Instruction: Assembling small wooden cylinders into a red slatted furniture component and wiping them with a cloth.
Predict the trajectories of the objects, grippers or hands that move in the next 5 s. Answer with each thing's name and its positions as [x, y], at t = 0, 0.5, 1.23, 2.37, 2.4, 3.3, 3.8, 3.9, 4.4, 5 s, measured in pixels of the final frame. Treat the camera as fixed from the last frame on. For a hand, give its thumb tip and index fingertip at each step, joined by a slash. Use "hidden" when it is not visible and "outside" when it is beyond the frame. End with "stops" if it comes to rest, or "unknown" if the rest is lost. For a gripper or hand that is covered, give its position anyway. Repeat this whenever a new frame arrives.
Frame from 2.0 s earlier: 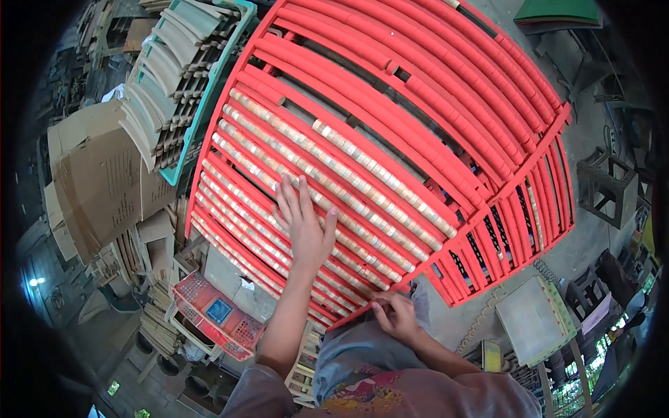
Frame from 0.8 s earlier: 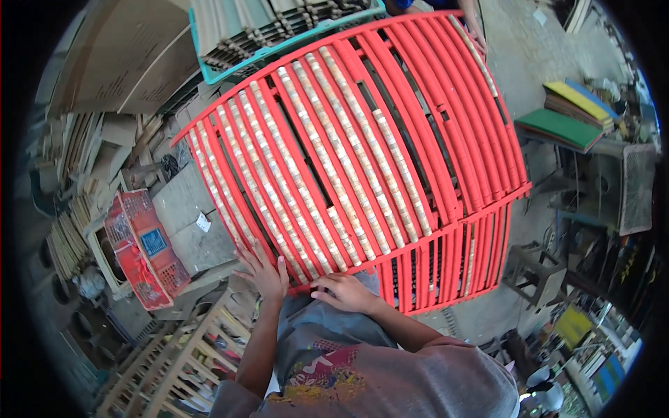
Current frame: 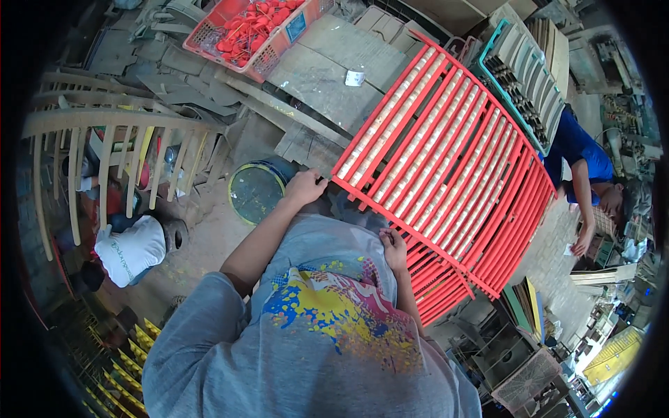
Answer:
stack of small red-and-tan wooden cylinders: [515, 150] [515, 150] [515, 150] [512, 152] [512, 152] [526, 160] [478, 174] [454, 171] [330, 153] [313, 169]
left hand: [325, 181]/[316, 176] [287, 193]/[286, 198] [289, 193]/[289, 198] [282, 203]/[281, 206] [282, 204]/[281, 207] [297, 194]/[289, 187] [446, 219]/[467, 149] [422, 221]/[443, 147] [330, 155]/[345, 127] [314, 151]/[348, 142]
right hand: [384, 233]/[382, 230] [402, 240]/[398, 240] [500, 185]/[508, 182] [501, 168]/[510, 148] [501, 168]/[510, 148] [511, 170]/[527, 152] [443, 212]/[466, 166] [419, 218]/[448, 162] [317, 204]/[356, 138] [296, 214]/[359, 133]

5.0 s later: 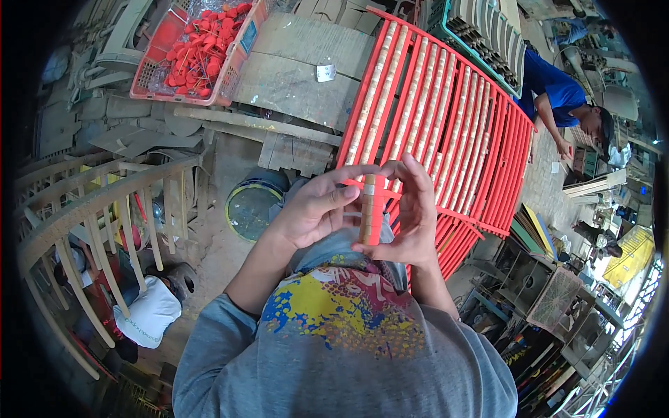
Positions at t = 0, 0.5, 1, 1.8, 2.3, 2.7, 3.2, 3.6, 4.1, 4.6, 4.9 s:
stack of small red-and-tan wooden cylinders: [371, 211] [382, 222] [397, 216] [393, 214] [385, 210] [369, 202] [373, 212] [365, 185] [264, 99] [319, 92] [425, 136]
small white-backed piece of sandpaper: [325, 72] [325, 72] [325, 72] [325, 72] [325, 72] [325, 72] [325, 72] [325, 72] [322, 76] [353, 101] [460, 155]
left hand: [352, 185]/[368, 159] [361, 202]/[392, 177] [372, 210]/[396, 175] [366, 257]/[374, 156] [366, 252]/[372, 169] [363, 238]/[365, 166] [354, 256]/[360, 142] [347, 249]/[351, 122] [259, 130]/[264, 91] [318, 134]/[315, 75] [398, 180]/[408, 110]
right hand: [353, 247]/[393, 158] [357, 262]/[403, 174] [366, 254]/[423, 165] [363, 248]/[422, 154] [363, 256]/[397, 149] [360, 264]/[384, 160] [377, 198]/[361, 193] [375, 178]/[354, 175] [314, 87]/[321, 70] [383, 101]/[352, 100] [459, 171]/[450, 150]

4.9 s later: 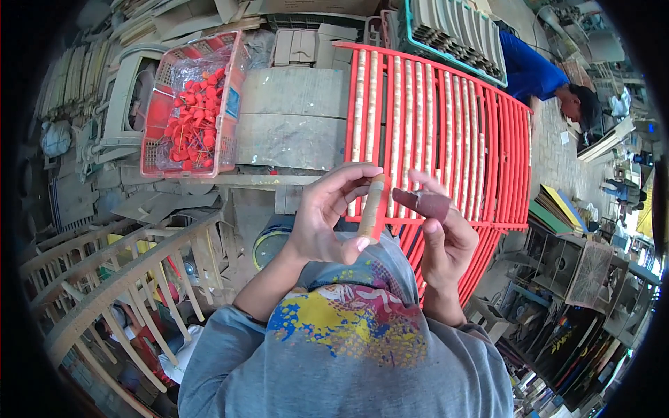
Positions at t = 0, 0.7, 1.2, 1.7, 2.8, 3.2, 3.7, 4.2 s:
stack of small red-and-tan wooden cylinders: [373, 208] [457, 247] [481, 255] [489, 265] [490, 249] [494, 251] [492, 252] [508, 253]
small white-backed piece of sandpaper: [422, 203] [489, 281] [508, 277] [523, 227] [527, 258] [531, 263] [542, 264] [553, 266]
left hand: [367, 241]/[372, 167] [448, 288]/[453, 194] [471, 296]/[482, 201] [474, 315]/[486, 203] [486, 284]/[501, 178] [482, 290]/[501, 182] [484, 300]/[472, 180] [492, 286]/[513, 175]
right hand: [422, 219]/[413, 200] [464, 279]/[443, 283] [476, 267]/[470, 263] [488, 228]/[490, 218] [475, 279]/[489, 214] [474, 280]/[496, 214] [486, 283]/[489, 212] [519, 271]/[523, 270]

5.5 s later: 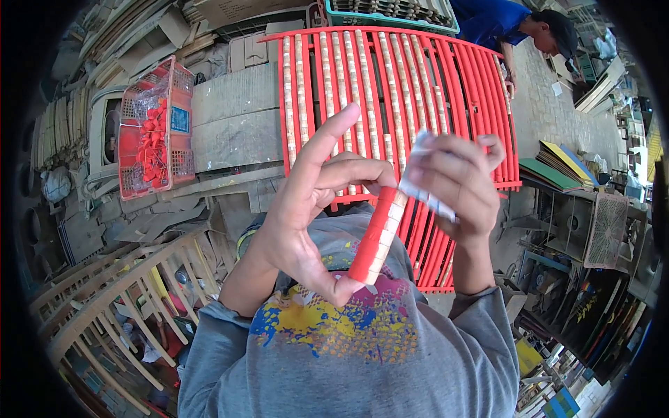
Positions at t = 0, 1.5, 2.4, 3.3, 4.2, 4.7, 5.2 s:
stack of small red-and-tan wooden cylinders: [377, 236] [286, 208] [221, 206] [237, 187] [225, 177] [273, 141] [430, 150]
small white-backed piece of sandpaper: [426, 178] [389, 216] [294, 263] [302, 271] [293, 97] [265, 104] [265, 104]
left hand: [362, 303]/[345, 105] [297, 258]/[219, 114] [222, 273]/[209, 117] [244, 240]/[225, 89] [213, 226]/[209, 115] [278, 177]/[243, 95] [421, 185]/[402, 100]
right hand: [415, 191]/[408, 191] [288, 222]/[294, 210] [257, 272]/[245, 270] [261, 236]/[261, 249] [287, 96]/[271, 89] [282, 180]/[282, 102] [429, 176]/[447, 121]

